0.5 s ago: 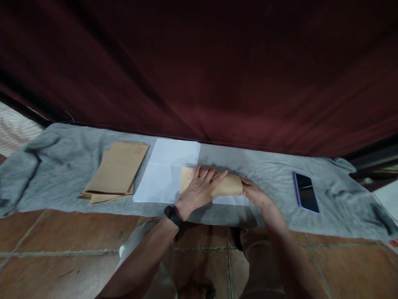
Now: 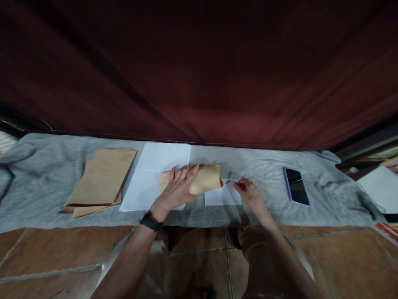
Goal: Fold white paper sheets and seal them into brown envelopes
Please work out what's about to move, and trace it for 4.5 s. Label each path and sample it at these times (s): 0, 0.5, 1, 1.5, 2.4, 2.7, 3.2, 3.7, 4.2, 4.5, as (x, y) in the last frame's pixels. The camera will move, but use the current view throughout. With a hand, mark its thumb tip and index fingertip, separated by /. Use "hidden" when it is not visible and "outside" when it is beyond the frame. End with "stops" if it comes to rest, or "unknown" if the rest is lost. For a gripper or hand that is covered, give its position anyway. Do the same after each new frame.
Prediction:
brown envelope: (191, 181) (190, 182) (192, 183) (192, 182) (200, 183) (205, 184) (208, 184) (209, 182) stops
small folded white paper: (223, 194) (227, 191) (249, 175) (241, 182) (242, 182) (244, 185) (244, 177) hidden hidden hidden
left hand: (193, 193)/(198, 166) (192, 197)/(197, 168) (194, 198)/(199, 170) (194, 198)/(200, 169) (202, 197)/(211, 170) (206, 198)/(216, 172) (208, 198)/(218, 173) (210, 197)/(220, 172) stops
right hand: (235, 185)/(238, 185) (233, 191)/(232, 189) (255, 179)/(254, 176) (247, 184)/(245, 182) (246, 181)/(247, 186) (237, 185)/(237, 189) (234, 188)/(234, 193) (233, 186)/(229, 187) (233, 184)/(233, 185) (234, 182)/(236, 180)

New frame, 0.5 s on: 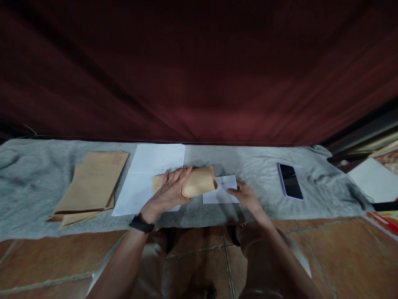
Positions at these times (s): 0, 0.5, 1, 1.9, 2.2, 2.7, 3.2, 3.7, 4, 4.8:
brown envelope: (185, 183) (187, 184) (187, 183) (195, 183) (200, 184) (203, 184) (204, 182) (205, 181) (205, 181) (222, 167)
small folded white paper: (221, 190) (242, 174) (235, 181) (239, 180) (242, 183) (242, 175) hidden hidden hidden hidden
left hand: (187, 198)/(191, 168) (189, 199)/(194, 170) (189, 199)/(195, 169) (198, 198)/(205, 170) (201, 199)/(210, 172) (203, 199)/(213, 172) (205, 197)/(214, 171) (206, 197)/(215, 171) (206, 196)/(216, 171) (219, 197)/(232, 187)
right hand: (228, 190)/(228, 188) (250, 176)/(248, 173) (242, 182)/(239, 180) (240, 179)/(242, 184) (232, 183)/(232, 187) (230, 186)/(230, 192) (228, 184)/(225, 185) (228, 183)/(228, 184) (229, 181)/(231, 179) (235, 182)/(235, 179)

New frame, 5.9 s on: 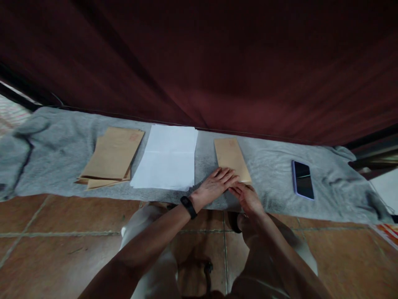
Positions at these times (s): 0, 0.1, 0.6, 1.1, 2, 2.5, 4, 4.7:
left hand: (227, 186)/(239, 179) (226, 186)/(236, 179) (225, 188)/(231, 183) (221, 189)/(225, 187) (220, 189)/(224, 187) (219, 188)/(224, 187) (220, 187)/(224, 187) (223, 183)/(223, 186)
right hand: (236, 183)/(237, 183) (235, 184)/(236, 184) (246, 183)/(246, 186) (233, 181)/(227, 179) (231, 170)/(227, 160) (223, 172)/(216, 163) (239, 182)/(238, 184) (240, 182)/(239, 183)

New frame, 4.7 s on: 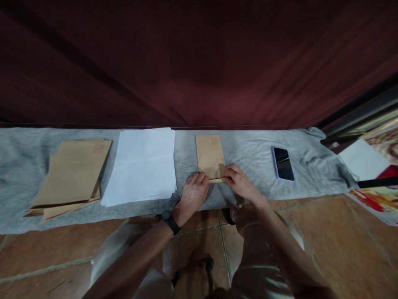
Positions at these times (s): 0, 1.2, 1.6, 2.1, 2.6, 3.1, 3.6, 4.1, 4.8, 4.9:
brown envelope: (211, 157) (211, 159) (211, 159) (211, 159) (213, 160) (213, 159) (213, 160) (214, 157) (222, 164) (219, 164)
left hand: (207, 183)/(208, 185) (211, 194)/(215, 186) (211, 195)/(216, 184) (212, 196)/(212, 183) (205, 197)/(208, 184) (205, 194)/(206, 184) (203, 189)/(206, 181) (210, 179)/(207, 168) (213, 192)/(217, 180) (212, 196)/(221, 183)
right hand: (224, 179)/(224, 180) (213, 188)/(207, 178) (214, 195)/(210, 179) (223, 196)/(222, 180) (211, 200)/(209, 184) (217, 196)/(217, 181) (220, 194)/(220, 180) (221, 190)/(219, 179) (223, 185)/(224, 188) (221, 187)/(221, 188)

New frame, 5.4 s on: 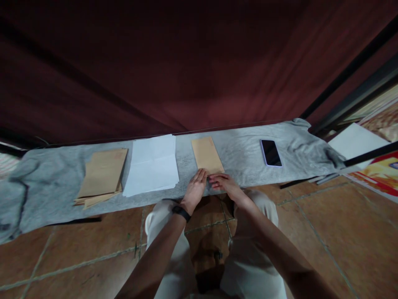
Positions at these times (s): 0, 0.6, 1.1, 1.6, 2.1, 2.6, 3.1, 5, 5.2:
brown envelope: (207, 155) (206, 155) (207, 156) (207, 155) (207, 157) (207, 155) (232, 146) (246, 149) (247, 149)
left hand: (201, 183)/(208, 173) (206, 188)/(208, 176) (210, 189)/(208, 177) (209, 189)/(207, 178) (208, 187)/(206, 177) (203, 173)/(199, 167) unknown
right hand: (214, 177)/(209, 178) (210, 187)/(208, 175) (217, 186)/(217, 173) (212, 187)/(209, 176) (221, 176)/(219, 168) (220, 168)/(219, 165) (247, 159)/(247, 157) (250, 165)/(254, 158) (242, 165)/(244, 157)

